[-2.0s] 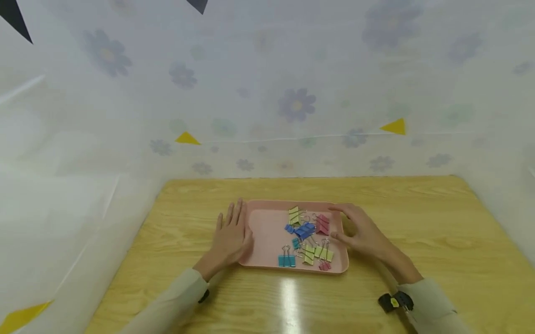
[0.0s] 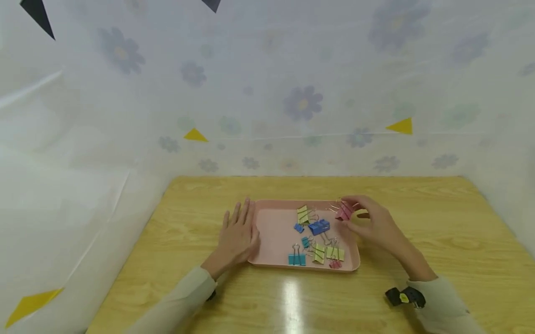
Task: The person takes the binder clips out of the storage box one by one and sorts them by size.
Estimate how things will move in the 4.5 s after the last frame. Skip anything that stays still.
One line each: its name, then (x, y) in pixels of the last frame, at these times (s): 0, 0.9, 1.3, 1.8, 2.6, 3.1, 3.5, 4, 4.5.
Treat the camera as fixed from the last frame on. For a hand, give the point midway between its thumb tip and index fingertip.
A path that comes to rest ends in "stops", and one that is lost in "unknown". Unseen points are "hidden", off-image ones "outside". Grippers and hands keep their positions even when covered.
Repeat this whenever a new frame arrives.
large pink binder clip: (344, 212) (367, 206) (373, 208) stops
right hand: (345, 213) (368, 206) (378, 205) (376, 206) (376, 210) (378, 207) (382, 199) (369, 204) (349, 227)

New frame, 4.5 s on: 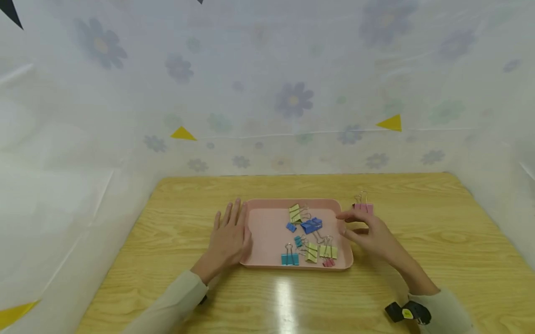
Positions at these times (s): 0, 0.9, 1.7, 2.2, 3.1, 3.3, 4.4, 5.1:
medium yellow binder clip: (329, 250) (326, 250) (328, 248) (328, 246) (336, 231) (339, 229) (371, 223) (371, 235)
right hand: (342, 225) (329, 245) (330, 251) (330, 248) (338, 234) (341, 232) (375, 226) (374, 236)

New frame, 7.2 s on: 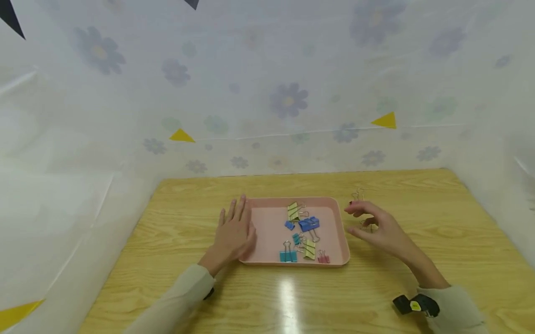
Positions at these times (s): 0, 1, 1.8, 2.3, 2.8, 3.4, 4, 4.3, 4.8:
large blue binder clip: (309, 224) (309, 224) (311, 228) (316, 222) (328, 221) (330, 218) (329, 213) (333, 209) (349, 205)
right hand: (350, 220) (314, 224) (312, 231) (319, 226) (328, 225) (333, 216) (334, 215) (338, 211) (353, 205)

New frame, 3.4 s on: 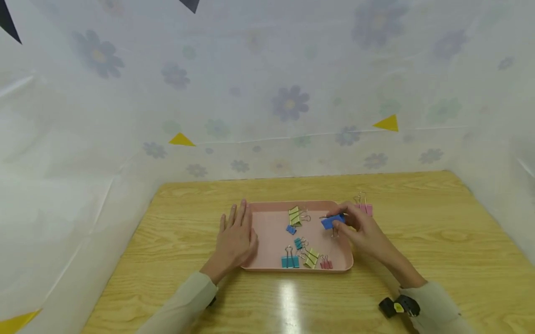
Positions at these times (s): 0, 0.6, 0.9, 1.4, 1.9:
large blue binder clip: (333, 222) (332, 216) (336, 213) (352, 209) (374, 201)
right hand: (335, 220) (336, 218) (341, 215) (356, 209) (379, 199)

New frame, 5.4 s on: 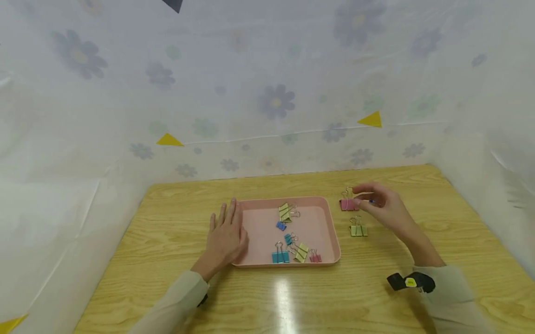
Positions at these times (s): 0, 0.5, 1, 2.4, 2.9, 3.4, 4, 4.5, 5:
small pink binder clip: (315, 258) (315, 258) (315, 258) (314, 256) (314, 256) (313, 254) (316, 244) (328, 233) (348, 235)
right hand: (358, 197) (332, 215) (318, 239) (315, 255) (314, 256) (316, 256) (318, 245) (331, 236) (350, 237)

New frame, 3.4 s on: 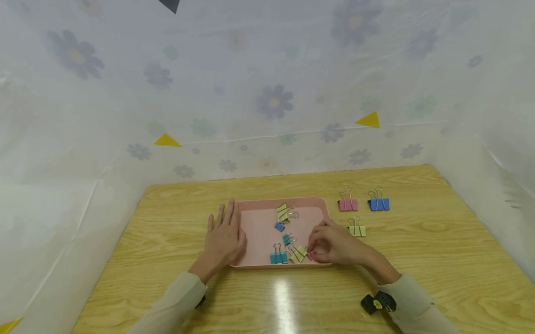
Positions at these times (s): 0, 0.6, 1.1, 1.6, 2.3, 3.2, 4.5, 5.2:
small pink binder clip: (311, 255) (314, 245) (327, 234) (346, 236) (366, 248) (366, 258) (365, 262) hidden
right hand: (314, 256) (317, 246) (329, 237) (348, 237) (368, 250) (368, 260) (349, 241) (314, 237)

